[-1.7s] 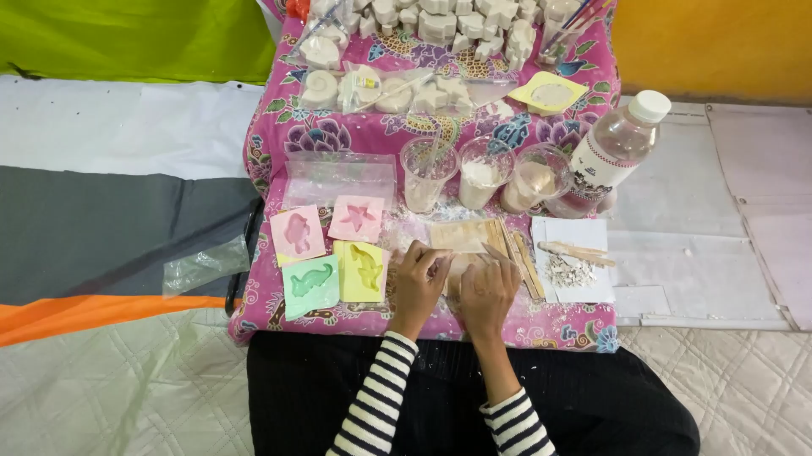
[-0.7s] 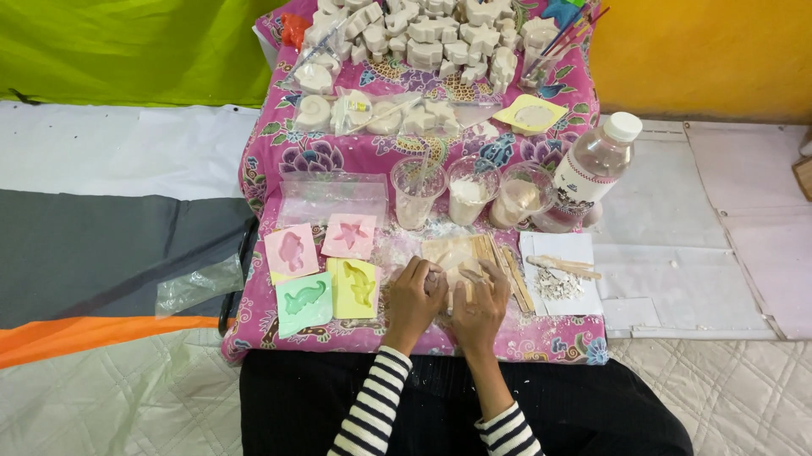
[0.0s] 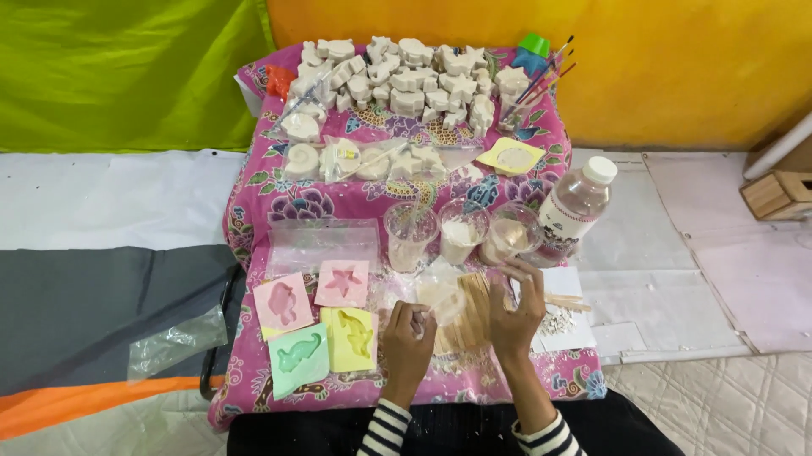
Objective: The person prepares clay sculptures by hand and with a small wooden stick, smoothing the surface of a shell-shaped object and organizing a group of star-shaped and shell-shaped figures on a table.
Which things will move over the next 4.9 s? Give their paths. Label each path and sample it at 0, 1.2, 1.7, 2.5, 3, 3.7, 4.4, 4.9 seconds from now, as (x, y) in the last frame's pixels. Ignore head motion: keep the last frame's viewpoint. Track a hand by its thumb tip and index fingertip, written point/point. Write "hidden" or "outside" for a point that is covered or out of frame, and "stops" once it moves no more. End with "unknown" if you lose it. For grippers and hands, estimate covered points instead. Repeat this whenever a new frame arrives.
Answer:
white fish-shaped plaster figure: (482, 109) (479, 108) (477, 110) (466, 170) (443, 309) (430, 309) (427, 302) (425, 301)
small wooden stick: hidden hidden hidden hidden hidden (497, 302) (497, 287) (455, 312)
left hand: (432, 317)/(428, 312) (429, 321)/(429, 313) (430, 320)/(428, 315) (429, 316)/(428, 309) (411, 307)/(419, 288) (429, 309)/(427, 294) (427, 308)/(422, 292) (433, 314)/(420, 293)
right hand: (497, 285)/(499, 268) (473, 122)/(492, 116) (476, 123)/(494, 112) (467, 190)/(482, 177) (453, 317)/(461, 304) (503, 318)/(508, 313) (501, 320)/(505, 314) (462, 340)/(460, 321)

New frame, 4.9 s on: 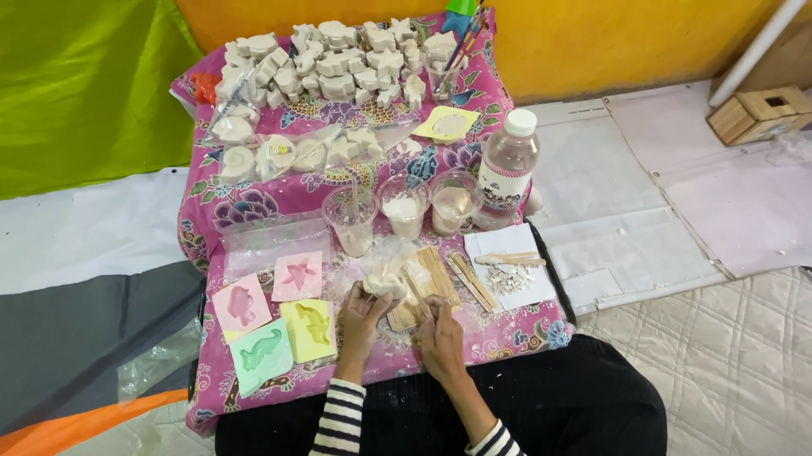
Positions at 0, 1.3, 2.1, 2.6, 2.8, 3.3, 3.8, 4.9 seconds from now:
white fish-shaped plaster figure: (384, 286) (385, 299) (387, 304) (389, 304) (387, 304) (389, 306) (391, 307) (394, 302)
left hand: (391, 299)/(380, 279) (400, 305)/(386, 300) (401, 309)/(385, 306) (403, 306)/(389, 303) (402, 305)/(387, 303) (404, 309)/(387, 305) (408, 313)/(393, 307) (402, 310)/(389, 302)
right hand: (427, 319)/(422, 300) (424, 315)/(427, 301) (411, 320)/(421, 329) (417, 317)/(420, 331) (422, 311)/(424, 324) (413, 313)/(416, 327) (423, 312)/(424, 326) (425, 313)/(426, 323)

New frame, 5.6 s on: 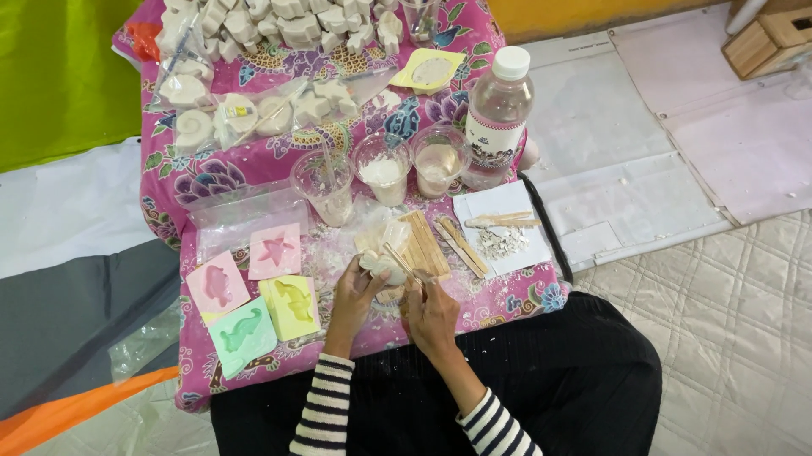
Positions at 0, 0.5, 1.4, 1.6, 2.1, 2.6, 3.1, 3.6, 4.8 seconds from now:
left hand: (387, 274)/(383, 260) (386, 272)/(384, 256) (369, 270)/(375, 252) (367, 272)/(372, 254) (366, 272)/(368, 253) (368, 270)/(361, 263) (379, 276)/(357, 275) (387, 275)/(365, 274) (394, 278)/(374, 275)

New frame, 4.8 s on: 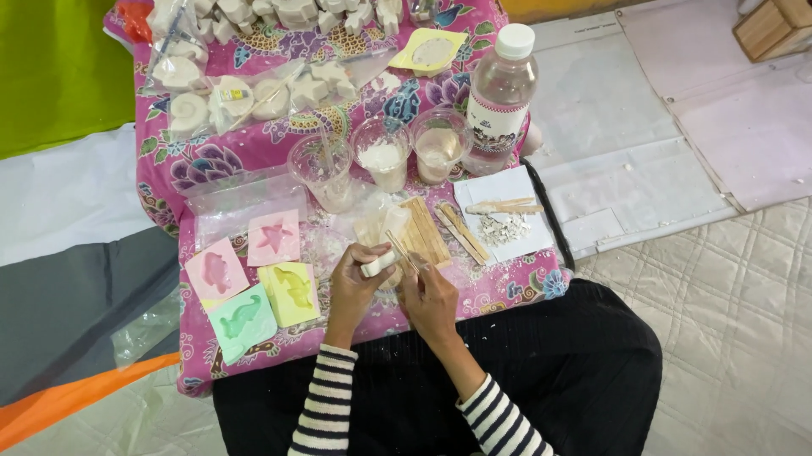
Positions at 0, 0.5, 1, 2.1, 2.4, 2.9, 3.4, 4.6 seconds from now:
white fish-shaped plaster figure: (377, 263) (377, 264) (383, 261) (405, 261) (403, 264) (398, 260) (395, 258) (381, 258)
small wooden stick: (401, 252) (404, 250) (408, 246) (423, 232) (425, 234) (436, 232) (417, 238) (390, 256)
left hand: (394, 267)/(373, 264) (393, 266)/(372, 264) (392, 269)/(369, 266) (394, 264)/(394, 252) (416, 289)/(401, 248) (408, 279)/(391, 252) (385, 255)/(398, 248) (367, 255)/(384, 240)
right hand: (410, 269)/(409, 265) (411, 268)/(410, 258) (413, 267)/(416, 252) (426, 259)/(419, 248) (427, 257)/(418, 249) (438, 258)/(425, 248) (424, 263)/(422, 244) (400, 267)/(406, 280)

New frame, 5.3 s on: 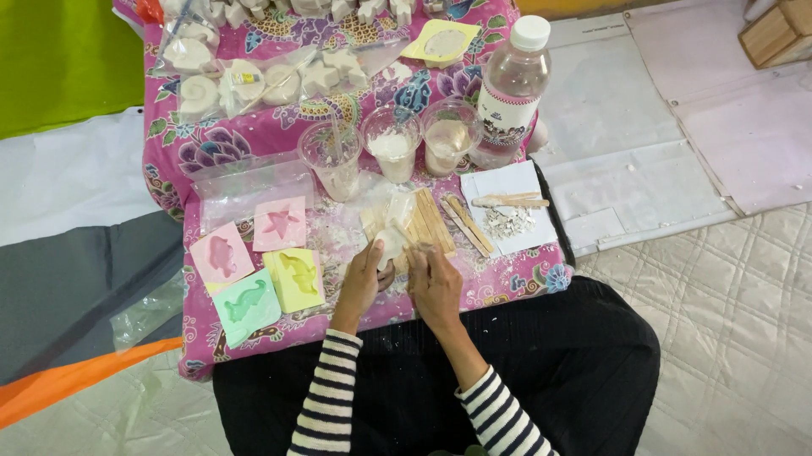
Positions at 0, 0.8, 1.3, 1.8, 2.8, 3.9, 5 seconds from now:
left hand: (376, 242)/(400, 275) (382, 250)/(397, 245) (372, 241)/(384, 289) (375, 249)/(399, 247) (387, 249)/(399, 241) (384, 250)/(402, 246) (385, 255)/(379, 235)
right hand: (413, 251)/(414, 263) (413, 246)/(413, 245) (409, 255)/(413, 264) (406, 255)/(415, 272) (415, 247)/(416, 251) (420, 253)/(421, 246) (412, 256)/(407, 244)

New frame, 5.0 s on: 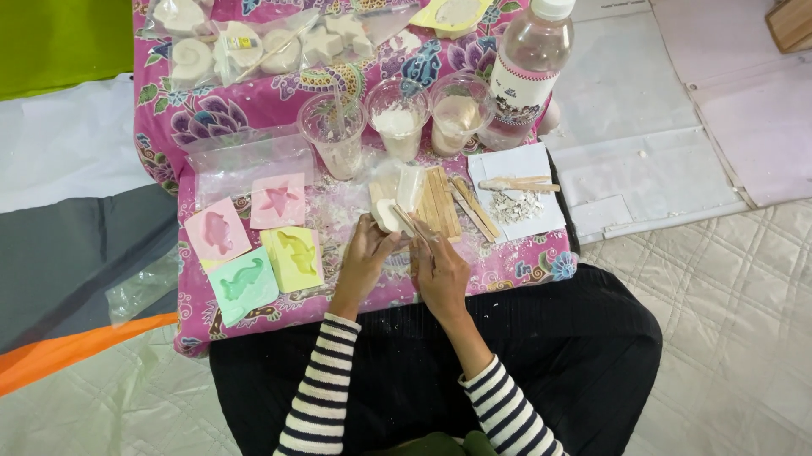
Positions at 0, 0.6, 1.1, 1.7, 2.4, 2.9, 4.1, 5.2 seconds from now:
white fish-shaped plaster figure: (390, 217) (389, 220) (390, 220) (390, 226) (395, 230) (393, 231) (395, 236) (396, 240)
small wooden stick: (409, 223) (407, 225) (399, 232) (419, 217) (425, 209) (416, 216) (409, 221) (409, 224)
left hand: (390, 237)/(383, 215) (397, 234)/(383, 203) (397, 237)/(375, 211) (397, 243)/(370, 224) (393, 236)/(375, 225) (398, 236)/(399, 217) (393, 231)/(398, 215) (386, 231)/(391, 220)
right hand: (419, 238)/(413, 225) (415, 243)/(412, 227) (410, 244)/(406, 235) (427, 238)/(425, 224) (428, 226)/(427, 215) (420, 234)/(418, 216) (411, 238)/(414, 229) (412, 239)/(416, 244)

